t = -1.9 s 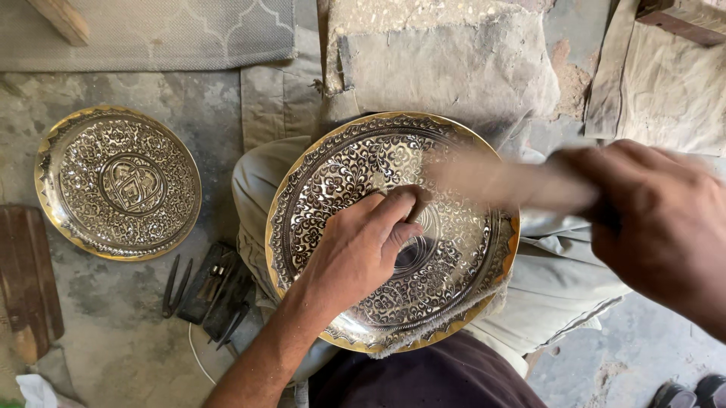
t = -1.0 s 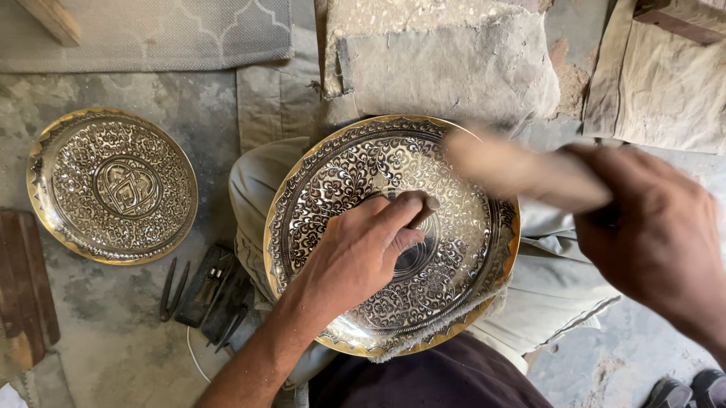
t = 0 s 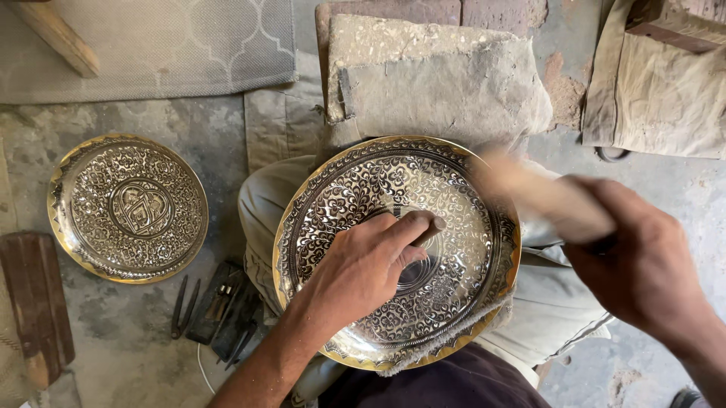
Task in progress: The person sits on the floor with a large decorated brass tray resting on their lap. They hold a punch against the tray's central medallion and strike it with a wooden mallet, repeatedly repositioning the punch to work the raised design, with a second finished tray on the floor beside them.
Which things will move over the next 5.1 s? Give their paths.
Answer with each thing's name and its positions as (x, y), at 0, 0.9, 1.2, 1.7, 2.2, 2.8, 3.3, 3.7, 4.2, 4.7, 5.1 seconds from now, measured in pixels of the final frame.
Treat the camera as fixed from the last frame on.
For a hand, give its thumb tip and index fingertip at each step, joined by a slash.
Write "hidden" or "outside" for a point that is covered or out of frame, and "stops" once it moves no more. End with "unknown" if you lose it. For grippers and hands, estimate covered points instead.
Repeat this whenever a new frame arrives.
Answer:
wooden mallet: (573, 212) (583, 211) (596, 211) (564, 238) (621, 241) (549, 264) (615, 266) (572, 285) (581, 300) (600, 293) (545, 271)
metal punch: (427, 232) (420, 236) (422, 239) (427, 243) (429, 246) (431, 250) (435, 252) (432, 253) (345, 214) (435, 228) (424, 224)
left hand: (427, 251)/(431, 223) (419, 257)/(424, 225) (419, 257)/(427, 224) (419, 260)/(431, 230) (416, 263)/(431, 236) (405, 262)/(435, 236) (402, 261)/(437, 238) (395, 258)/(435, 239) (362, 226)/(350, 204) (434, 248)/(447, 217) (410, 235)/(431, 216)
right hand: (567, 246)/(563, 190) (558, 244)/(565, 215) (568, 236)/(571, 199) (587, 257)/(580, 219) (595, 276)/(581, 238) (557, 276)/(572, 244) (559, 286)/(573, 258) (546, 303)/(555, 269) (544, 316)/(569, 302) (527, 341)/(553, 299) (489, 324)/(527, 280)

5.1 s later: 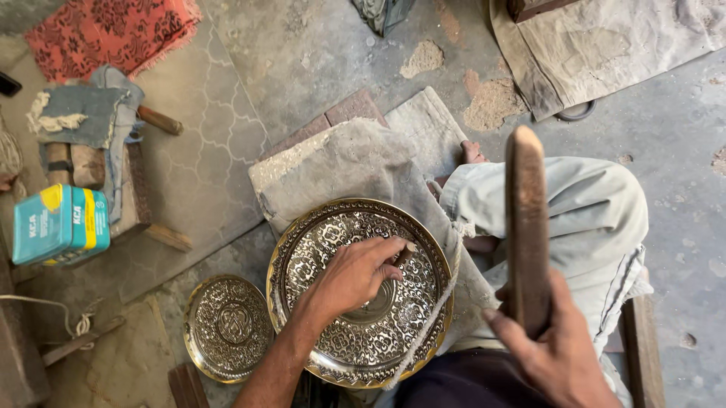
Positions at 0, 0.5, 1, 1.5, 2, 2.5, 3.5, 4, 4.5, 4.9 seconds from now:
wooden mallet: (529, 249) (473, 272) (456, 268) (458, 245) (488, 225) (469, 240) (485, 249) (536, 220) (521, 255) (535, 243)
metal punch: (402, 256) (396, 257) (387, 257) (390, 258) (385, 259) (381, 263) (383, 268) (384, 270) (385, 273) (387, 275)
left hand: (395, 269)/(405, 247) (394, 270)/(400, 255) (391, 271)/(388, 257) (391, 271)/(392, 251) (388, 274)/(390, 250) (385, 276)/(381, 258) (389, 281)/(384, 258) (386, 284)/(385, 262) (389, 286)/(390, 264) (389, 287)/(391, 270)
right hand: (497, 319)/(522, 264) (481, 323)/(496, 258) (482, 307)/(476, 243) (476, 291)/(485, 232) (485, 287)/(495, 233) (491, 284)/(487, 231) (509, 289)/(514, 240) (521, 292)/(524, 248) (526, 294)/(524, 256) (512, 304)/(517, 279)

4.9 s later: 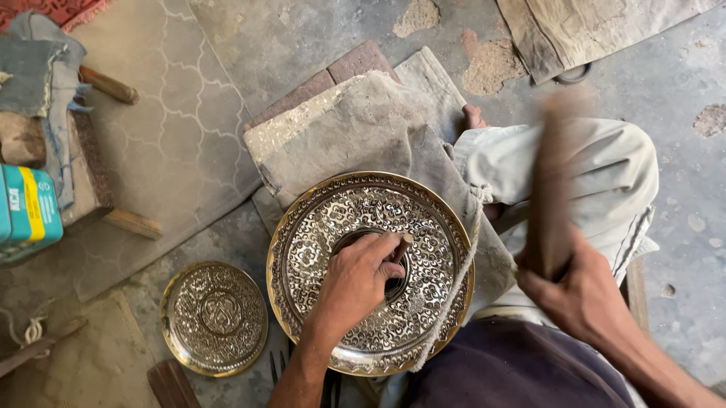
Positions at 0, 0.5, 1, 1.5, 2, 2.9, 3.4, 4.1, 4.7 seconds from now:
wooden mallet: (551, 210) (552, 236) (547, 259) (597, 221) (522, 166) (419, 153) (450, 151) (480, 164) (499, 154)
metal punch: (399, 250) (404, 255) (408, 261) (331, 269) (358, 249) (369, 247) (379, 246) (392, 245) (398, 243)
left hand: (402, 263)/(403, 244) (400, 270)/(402, 252) (397, 273)/(407, 257) (351, 264)/(336, 252) (373, 246)/(358, 243) (387, 244)/(374, 247) (397, 245)/(381, 240) (404, 245)/(389, 238) (412, 250)/(396, 236)
right hand: (529, 272)/(531, 247) (535, 299)/(542, 268) (532, 317)/(538, 283) (560, 264)/(579, 251) (525, 216)/(540, 153) (433, 143)/(401, 133) (473, 141)/(442, 131) (512, 159)/(477, 130) (526, 175)/(502, 135)

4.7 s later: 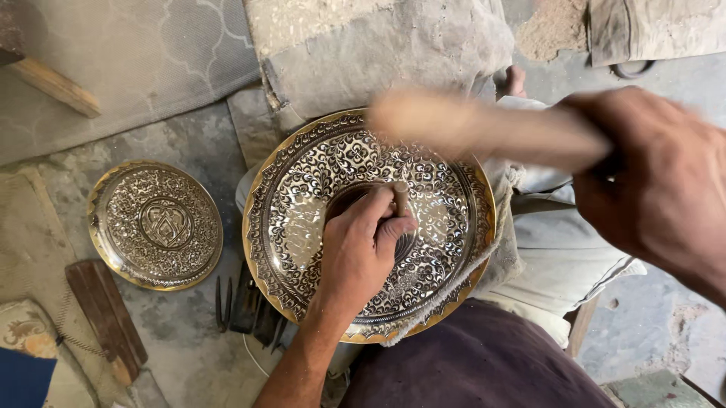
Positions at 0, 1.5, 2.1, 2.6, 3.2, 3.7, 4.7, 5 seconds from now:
wooden mallet: (550, 136) (560, 220) (580, 246) (562, 279) (609, 237) (612, 231) (649, 169) (576, 156)
metal punch: (402, 204) (417, 219) (429, 225) (438, 237) (233, 284) (313, 264) (420, 192) (420, 195)
left hand: (416, 216)/(401, 195) (417, 230)/(423, 206) (415, 232)/(436, 215) (416, 242)/(445, 231) (263, 280)/(241, 271) (337, 266)/(313, 239) (424, 210)/(421, 178) (422, 213)/(423, 179)
right hand: (569, 169)/(564, 115) (582, 235)/(575, 193) (571, 274)/(589, 233) (557, 307)/(575, 269) (572, 253)/(587, 257) (575, 248)/(588, 252) (594, 215)/(623, 174) (566, 178)/(572, 139)

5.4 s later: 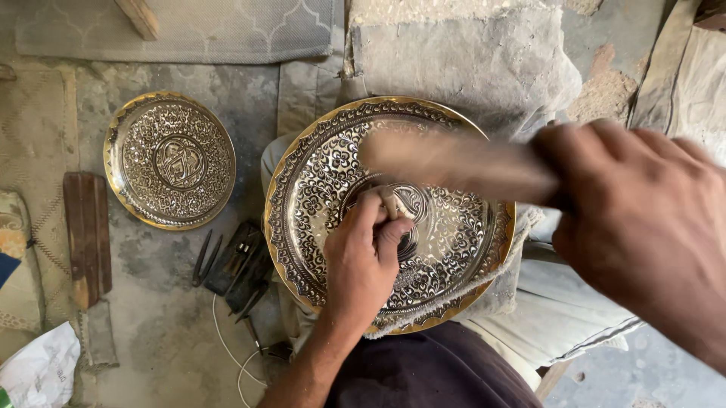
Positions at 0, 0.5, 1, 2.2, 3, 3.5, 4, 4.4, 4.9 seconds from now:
wooden mallet: (528, 176) (537, 187) (467, 241) (618, 208) (616, 280) (579, 255) (603, 230) (564, 215) (552, 195)
metal punch: (394, 209) (368, 242) hidden (431, 216) (446, 214) (457, 224) (444, 215) (429, 216) (408, 215)
left hand: (407, 221)/(392, 208) (387, 237)/(375, 229) (383, 258)/(376, 244) (434, 230)/(434, 215) (440, 230)/(458, 199) (428, 223)/(459, 216) (425, 224)/(447, 199) (427, 234)/(432, 204) (417, 230)/(409, 203)
right hand: (574, 192)/(554, 134) (479, 197)/(481, 154) (485, 241)/(461, 176) (612, 239)/(602, 191) (583, 309)/(613, 294) (578, 275)/(601, 240) (584, 258)/(597, 232) (590, 236)/(576, 198) (589, 215)/(564, 165)

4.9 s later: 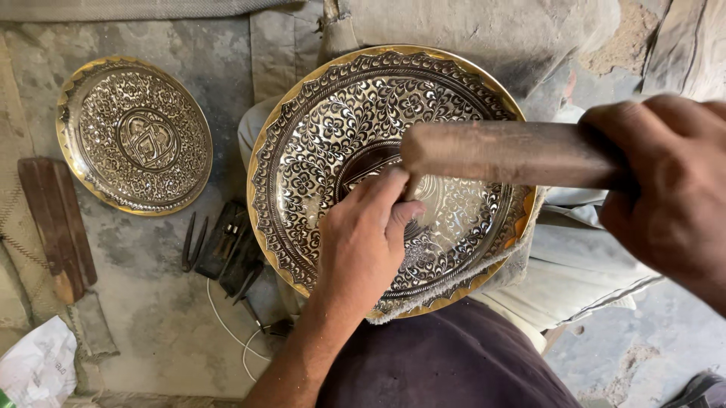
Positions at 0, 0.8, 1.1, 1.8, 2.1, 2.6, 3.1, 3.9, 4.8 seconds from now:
wooden mallet: (573, 156) (454, 200) (445, 236) (545, 153) (587, 149) (560, 272) (607, 247) (599, 159) (675, 183)
metal punch: (410, 188) hidden hidden (382, 206) (416, 188) (461, 219) (427, 177) (416, 179) (454, 181)
left hand: (420, 204)/(410, 175) (384, 235)/(372, 254) (387, 233)/(381, 230) (406, 206)/(390, 198) (424, 209)/(414, 181) (430, 212)/(451, 217) (431, 194)/(440, 156) (425, 195)/(420, 168) (441, 190)/(456, 170)
right hand: (615, 177)/(589, 121) (489, 202)/(468, 129) (482, 214)/(446, 150) (572, 167)/(543, 105) (627, 198)/(617, 136) (564, 295)/(581, 262) (581, 265)/(618, 239) (586, 205)/(603, 143) (600, 240)/(643, 199)

